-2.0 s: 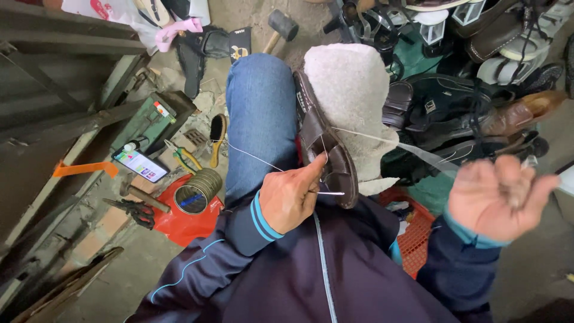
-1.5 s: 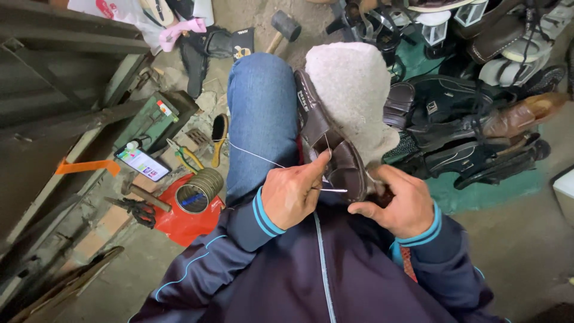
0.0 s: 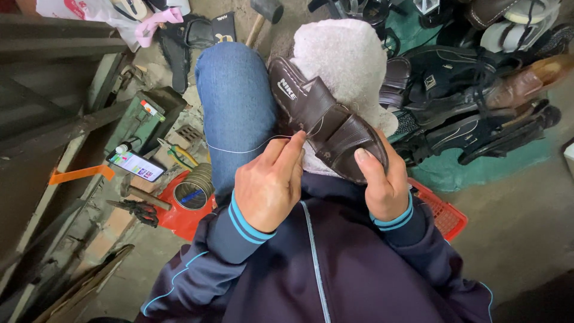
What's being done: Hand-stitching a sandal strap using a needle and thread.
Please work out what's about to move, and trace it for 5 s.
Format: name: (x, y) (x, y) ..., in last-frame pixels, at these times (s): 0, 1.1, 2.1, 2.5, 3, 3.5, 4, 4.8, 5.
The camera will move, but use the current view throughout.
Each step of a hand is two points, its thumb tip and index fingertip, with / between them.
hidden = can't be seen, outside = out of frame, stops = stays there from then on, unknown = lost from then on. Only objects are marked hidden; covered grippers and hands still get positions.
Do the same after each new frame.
dark brown Nike sandal: (327, 122) (306, 119) (307, 120) (280, 124) (282, 126) (283, 128) (284, 128) (282, 136) (302, 133)
stitching awl needle: (300, 139) (280, 134) (294, 123) (265, 121) (266, 124) (266, 128) (229, 166) (258, 153) (269, 160)
white thread: (256, 148) (320, 122) (320, 116) (298, 117) (300, 123) (297, 127) (266, 142) (265, 142) (288, 141)
left hand: (297, 155)/(305, 136) (269, 138)/(279, 138) (284, 127)/(296, 125) (262, 127)/(254, 132) (273, 129)/(250, 135) (276, 140)/(257, 135) (238, 171)/(210, 172) (262, 160)/(264, 147) (274, 163)/(271, 163)
right hand: (358, 148)/(347, 130) (318, 175)/(323, 128) (321, 174)/(319, 126) (391, 111)/(390, 118) (318, 128)/(315, 135) (305, 138)/(297, 118) (308, 140)/(308, 115) (271, 203)/(295, 140) (315, 180)/(319, 132)

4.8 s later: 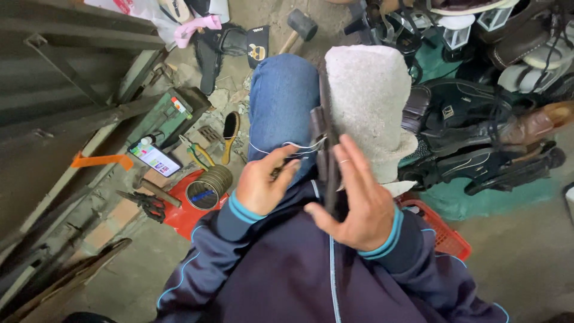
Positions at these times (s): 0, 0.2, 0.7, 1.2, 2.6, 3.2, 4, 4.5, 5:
dark brown Nike sandal: (326, 144) (343, 143) (347, 140) (353, 137) (353, 136) (348, 135) stops
stitching awl needle: (291, 158) (301, 165) (318, 161) (336, 178) (259, 200) (297, 201) (343, 203) (347, 200) (354, 199)
white thread: (303, 148) (321, 150) (327, 149) (344, 150) (320, 156) (300, 136) (402, 136) (292, 150) (294, 150)
left hand: (295, 165)/(297, 153) (306, 169)/(302, 169) (320, 167)/(303, 184) (332, 166)/(340, 154) (265, 204)/(260, 206) (237, 146)/(232, 122) (327, 188)/(346, 161) (334, 186)/(351, 162) (341, 182)/(358, 160)
right hand: (306, 205)/(338, 148) (352, 188)/(358, 143) (367, 177)/(359, 158) (384, 169)/(369, 156) (362, 180)/(369, 162) (361, 182)/(366, 163) (552, 162)/(517, 186) (364, 213)/(387, 158) (364, 201)/(378, 192)

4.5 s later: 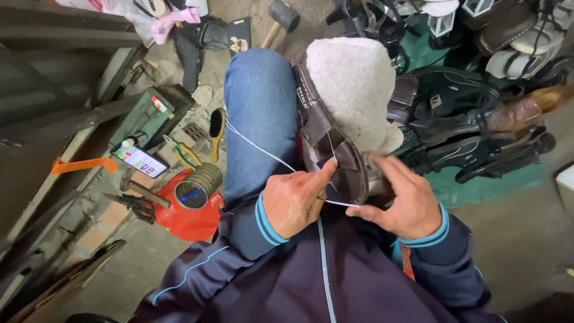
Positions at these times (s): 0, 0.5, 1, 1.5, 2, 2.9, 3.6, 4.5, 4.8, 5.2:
dark brown Nike sandal: (329, 138) (331, 138) (344, 134) (347, 133) (349, 131) (345, 125) (344, 126) (338, 136) (316, 148) (307, 146)
stitching awl needle: (330, 201) (337, 200) (297, 161) (328, 147) (330, 143) (326, 138) (331, 134) (331, 138) (287, 145) (292, 142)
white thread: (269, 154) (269, 155) (316, 152) (271, 136) (271, 136) (271, 136) (271, 136) (271, 136) (271, 136) (356, 148)
left hand: (318, 187)/(333, 162) (324, 183)/(340, 160) (289, 173)/(293, 144) (314, 167)/(329, 151) (318, 161)/(334, 145) (301, 149)/(328, 141) (308, 146)/(333, 138) (309, 150)/(329, 142) (284, 152)/(296, 144) (287, 149)/(291, 145)
right hand: (348, 214)/(370, 156) (348, 201)/(363, 191) (378, 161)/(372, 146) (380, 151)/(369, 141) (380, 152)/(370, 143) (347, 174)/(353, 141) (344, 174)/(351, 138) (339, 179)/(345, 143) (298, 207)/(317, 155) (369, 137)/(387, 120)

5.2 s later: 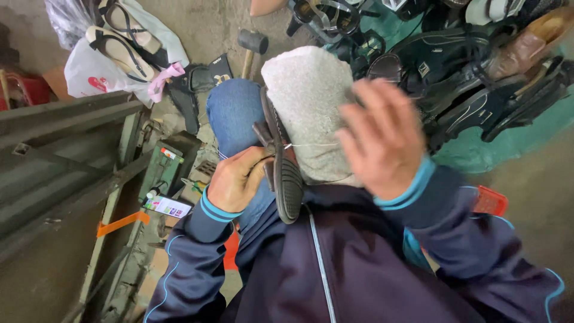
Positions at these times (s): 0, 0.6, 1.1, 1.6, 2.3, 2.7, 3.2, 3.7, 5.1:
dark brown Nike sandal: (280, 154) (282, 151) (279, 149) (276, 155) (295, 148) (301, 146) (306, 142) stops
stitching awl needle: (272, 154) (275, 154) (258, 165) (245, 182) (283, 191) (297, 191) (289, 177) (203, 209) (317, 206)
white thread: (314, 144) (294, 142) (291, 151) (254, 169) (285, 166) (283, 168) (289, 159) (264, 169) (351, 128)
left hand: (268, 162)/(273, 157) (275, 163)/(276, 163) (271, 171)/(244, 180) (249, 190)/(245, 203) (291, 189)/(289, 194) (305, 190)/(292, 212) (290, 165)/(280, 174) (201, 214)/(198, 215) (304, 194)/(311, 166)
right hand: (336, 129)/(346, 108) (308, 148)/(297, 141) (308, 155)/(294, 133) (324, 184)/(303, 194) (316, 186)/(313, 153) (328, 179)/(321, 161) (339, 172)/(337, 166) (337, 176)/(338, 165) (488, 93)/(467, 125)

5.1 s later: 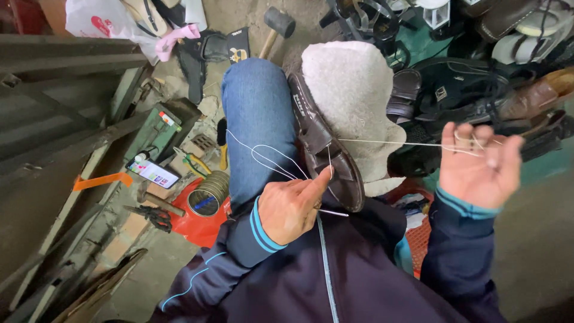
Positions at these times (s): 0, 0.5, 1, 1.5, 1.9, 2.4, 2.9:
dark brown Nike sandal: (325, 145) (326, 145) (327, 143) (339, 135) stops
stitching awl needle: (325, 211) (328, 210) (331, 205) (301, 155) (328, 155) (333, 148) (336, 147)
white thread: (377, 142) (273, 162) (274, 161) (268, 153) stops
left hand: (313, 196)/(327, 170) (321, 194)/(333, 169) (324, 190)/(337, 166) (288, 173)/(300, 153) (318, 173)/(333, 159) (323, 163)/(340, 148) (324, 164)/(339, 148)
right hand: (515, 139)/(488, 164) (340, 217)/(360, 159) (341, 201)/(356, 189) (367, 159)/(365, 152) (372, 156)/(369, 153) stops

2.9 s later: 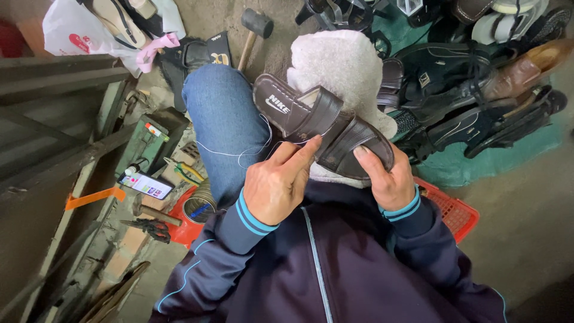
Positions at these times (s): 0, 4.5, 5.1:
dark brown Nike sandal: (323, 127) (293, 121) (296, 126)
stitching awl needle: (317, 141) (280, 150) (234, 163)
white thread: (251, 153) hidden (267, 134)
left hand: (306, 159)/(320, 142) (281, 161)/(282, 149) (245, 164)/(222, 177)

